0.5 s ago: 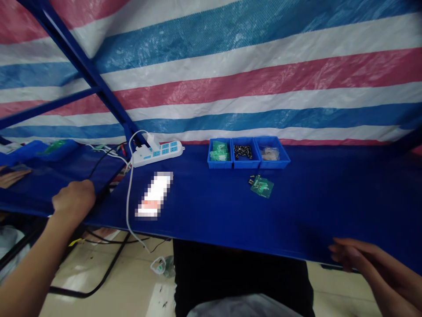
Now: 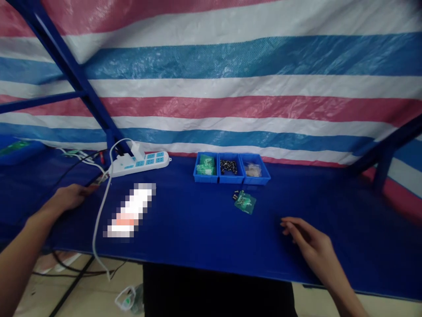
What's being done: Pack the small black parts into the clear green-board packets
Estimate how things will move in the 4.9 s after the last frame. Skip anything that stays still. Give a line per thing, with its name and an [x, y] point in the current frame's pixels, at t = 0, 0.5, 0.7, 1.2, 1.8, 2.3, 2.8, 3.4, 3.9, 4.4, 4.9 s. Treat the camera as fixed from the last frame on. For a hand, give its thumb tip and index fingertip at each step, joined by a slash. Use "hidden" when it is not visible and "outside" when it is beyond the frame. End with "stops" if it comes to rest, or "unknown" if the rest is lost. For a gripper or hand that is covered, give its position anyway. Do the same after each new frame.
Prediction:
clear packet with green circuit board: [246, 203] [246, 203] [246, 203] [246, 203] [244, 203] [245, 202] [247, 201] [237, 188] stops
right hand: [291, 225]/[285, 221] [280, 226]/[275, 220] [260, 203]/[257, 196] [247, 200]/[251, 193] [249, 202]/[250, 198] [250, 202]/[251, 198] [251, 193]/[254, 194] [242, 192]/[241, 191] [245, 187]/[245, 192] [245, 189]/[241, 187] [243, 191]/[243, 193]

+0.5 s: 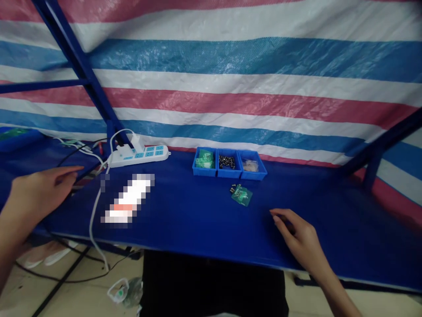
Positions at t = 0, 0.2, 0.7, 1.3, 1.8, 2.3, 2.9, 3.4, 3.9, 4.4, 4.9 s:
clear packet with green circuit board: [242, 195] [242, 195] [242, 195] [241, 196] [242, 195] [243, 193] [235, 180] [239, 180] [236, 179] [237, 182] [239, 180]
left hand: [77, 174]/[79, 168] [131, 185]/[137, 173] [235, 178]/[237, 177] [231, 181]/[235, 178] [234, 189]/[239, 185] [234, 186]/[243, 182] [234, 183]/[227, 188] [227, 185]/[233, 175] [231, 182]/[231, 182] [233, 183]/[228, 187] [233, 189]/[236, 180]
right hand: [275, 218]/[270, 213] [256, 196]/[254, 190] [244, 194]/[248, 188] [245, 197]/[247, 192] [246, 196]/[247, 192] [248, 186]/[251, 187] [240, 184]/[238, 184] [243, 179]/[242, 185] [243, 181]/[238, 179] [241, 182]/[240, 186] [244, 181]/[248, 185]

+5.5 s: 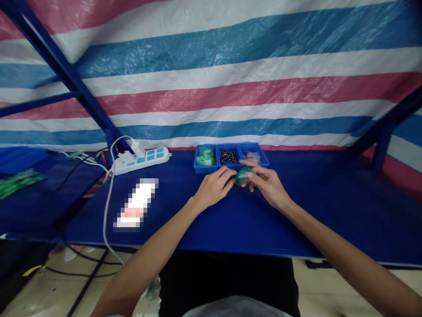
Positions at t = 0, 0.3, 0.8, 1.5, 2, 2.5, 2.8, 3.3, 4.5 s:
clear packet with green circuit board: [242, 176] [239, 172] [240, 170] [234, 170] [203, 156] stops
small black part: hidden hidden hidden hidden [225, 180] [225, 180] [225, 180] hidden [236, 178]
small black part: hidden hidden hidden hidden [256, 184] [255, 181] [252, 181] [241, 176] [238, 179]
left hand: [234, 180]/[237, 176] [237, 181]/[235, 181] [237, 183]/[244, 177] [228, 174]/[235, 167] [200, 157]/[202, 152] [205, 158]/[209, 153] [204, 161]/[204, 159] [225, 176]/[228, 174] [235, 179]/[238, 178]
right hand: [248, 175]/[247, 181] [245, 176]/[244, 173] [247, 169]/[242, 178] [244, 178]/[237, 173] [249, 170]/[246, 169] [255, 183]/[251, 180] [256, 183]/[251, 184] [245, 178]/[240, 179] [238, 182]/[238, 184]

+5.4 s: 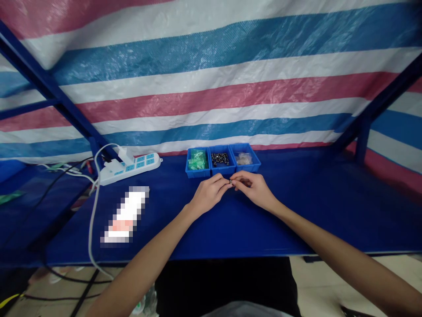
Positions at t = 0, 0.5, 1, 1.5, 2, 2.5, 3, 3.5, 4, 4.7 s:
small black part: [231, 181] [231, 181] [232, 181] [231, 181] [231, 182] [234, 179] [232, 181] [232, 183] [230, 168] hidden
left hand: [230, 185]/[232, 185] [229, 182]/[228, 183] [228, 184]/[229, 181] [228, 182]/[226, 181] [228, 185]/[225, 184] [230, 183]/[231, 179] [229, 183]/[232, 179] [232, 187]/[228, 188] [220, 180]/[221, 175] [217, 186]/[221, 186]
right hand: [233, 182]/[230, 181] [230, 183]/[231, 183] [231, 181]/[229, 185] [233, 183]/[228, 186] [234, 182]/[227, 182] [235, 180]/[229, 184] [232, 185]/[234, 189] [232, 183]/[233, 186] [229, 166]/[230, 169] [229, 183]/[226, 184]

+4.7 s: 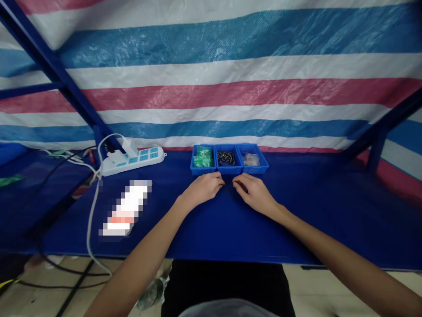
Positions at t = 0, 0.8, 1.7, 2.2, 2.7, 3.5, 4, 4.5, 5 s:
small black part: [233, 184] [232, 182] [232, 179] stops
left hand: [222, 186]/[226, 185] [229, 185]/[232, 181] [227, 180]/[232, 180] [229, 182]/[230, 180] [230, 180]/[232, 177] [229, 180]/[231, 177] [232, 180]/[231, 179] [231, 177]/[231, 179] [232, 180]/[233, 176]
right hand: [236, 183]/[231, 184] [236, 184]/[231, 185] [235, 183]/[232, 184] [238, 180]/[235, 182] [234, 182]/[232, 184] [231, 179]/[233, 175] [235, 175]/[231, 175] [233, 179]/[231, 179] [234, 177]/[233, 181]

